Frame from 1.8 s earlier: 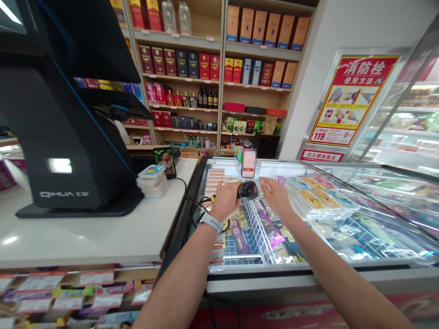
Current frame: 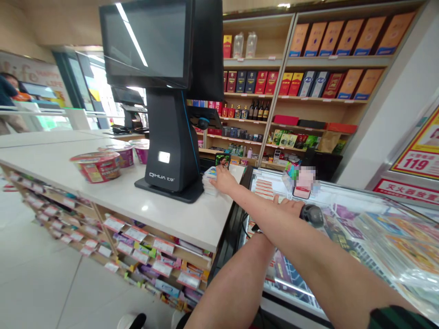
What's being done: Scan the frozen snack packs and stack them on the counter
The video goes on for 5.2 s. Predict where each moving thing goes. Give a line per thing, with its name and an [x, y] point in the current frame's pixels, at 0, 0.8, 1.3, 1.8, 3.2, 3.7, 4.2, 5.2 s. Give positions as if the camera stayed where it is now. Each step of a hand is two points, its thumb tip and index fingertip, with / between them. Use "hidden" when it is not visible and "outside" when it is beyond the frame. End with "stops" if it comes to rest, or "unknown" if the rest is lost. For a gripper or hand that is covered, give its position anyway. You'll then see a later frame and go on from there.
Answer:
black barcode scanner: [311, 215] [310, 215] hidden hidden [306, 210] [306, 206] stops
blue-label snack pack: [211, 173] [219, 176] [283, 201] [320, 212] [349, 206] [333, 206] [336, 205] [341, 203]
right hand: [211, 180]/[216, 168] [226, 180]/[223, 176] [294, 212]/[285, 198] [338, 224]/[333, 213] [360, 211]/[356, 207] [346, 213]/[345, 212] [351, 212]/[347, 210] [356, 210]/[352, 208]

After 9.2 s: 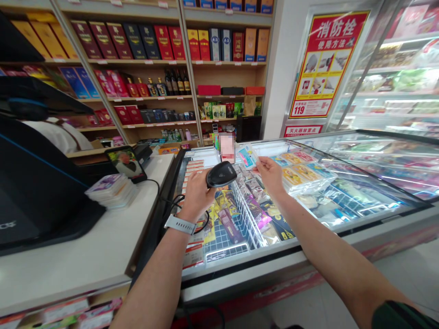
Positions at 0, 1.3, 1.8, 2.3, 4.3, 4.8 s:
black barcode scanner: [221, 175] [222, 177] [223, 177] [222, 177] [228, 180] [226, 181]
blue-label snack pack: [248, 158] [265, 167] [262, 173] stops
right hand: [255, 161]/[256, 159] [266, 169]/[265, 165] [266, 177]/[265, 176] [265, 178]/[265, 178] [138, 188]/[141, 179] [94, 201]/[99, 183]

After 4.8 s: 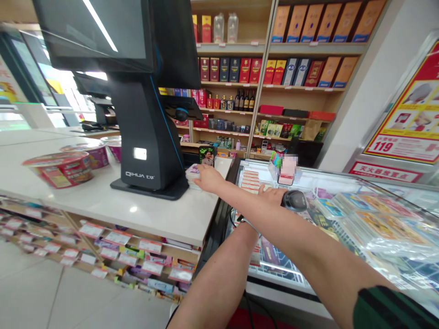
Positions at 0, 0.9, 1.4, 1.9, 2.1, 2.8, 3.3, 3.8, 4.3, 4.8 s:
black barcode scanner: [294, 200] [294, 201] [293, 201] [291, 198] [290, 197] [286, 192] stops
purple-label snack pack: [194, 171] [204, 164] [219, 174] [284, 201] [290, 199] [325, 203] [338, 203] [336, 190] [327, 187] [325, 187]
left hand: [286, 203]/[287, 193] [284, 205]/[288, 195] [284, 204]/[288, 194] [285, 207]/[289, 200] [283, 206]/[289, 199] [275, 198]/[285, 185] [277, 199]/[286, 186] [275, 201]/[285, 188] [277, 198]/[282, 184] [276, 198]/[285, 184]
right hand: [194, 179]/[197, 168] [201, 170]/[201, 169] [227, 177]/[224, 173] [295, 209]/[293, 202] [304, 206]/[303, 201] [337, 207]/[332, 206] [354, 205]/[345, 202] [341, 201]/[341, 193] [337, 196]/[334, 194] [336, 194]/[332, 193]

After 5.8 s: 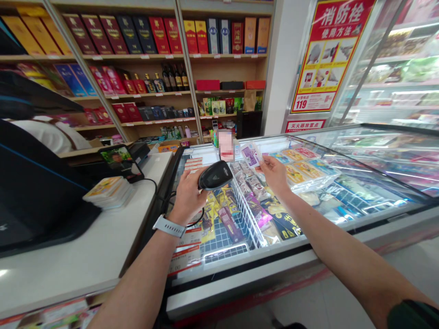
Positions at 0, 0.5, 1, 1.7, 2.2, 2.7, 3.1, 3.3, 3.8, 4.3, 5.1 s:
purple-label snack pack: [251, 155] [251, 156] [252, 156] [263, 166] stops
right hand: [258, 160]/[258, 159] [258, 160]/[258, 159] [258, 160]/[258, 159] [267, 165]/[264, 162] [266, 171]/[263, 170] [256, 176]/[256, 176] [252, 182]/[253, 182] [252, 181]/[254, 181] [249, 181]/[248, 178] [246, 180]/[244, 177] [245, 171]/[242, 171]

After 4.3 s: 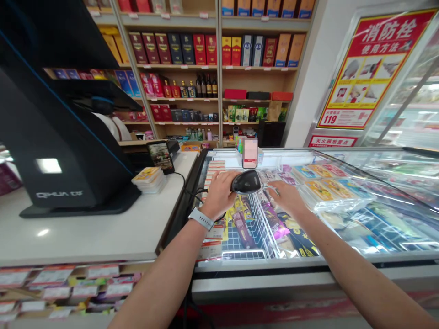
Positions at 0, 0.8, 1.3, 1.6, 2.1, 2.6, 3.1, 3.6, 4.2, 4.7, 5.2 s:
yellow-label snack pack: [147, 175] [147, 175] [147, 175] [147, 175] [147, 175] [142, 176] [145, 177] [143, 180] [146, 177] [185, 176] [231, 181]
left hand: [234, 191]/[243, 175] [234, 193]/[244, 178] [234, 194]/[243, 178] [236, 194]/[241, 179] [241, 191]/[242, 178] [241, 191]/[244, 178] [237, 191]/[244, 179] [240, 191]/[245, 180] [240, 191]/[244, 180] [235, 182]/[238, 174] [237, 193]/[244, 186]
right hand: [270, 188]/[267, 185] [271, 179]/[266, 179] [240, 162]/[236, 161] [207, 169]/[204, 165] [160, 184]/[164, 171] [136, 188]/[142, 171] [146, 189]/[144, 179] [145, 183]/[145, 183] [148, 174]/[149, 172] [183, 183]/[182, 174] [230, 192]/[233, 181]

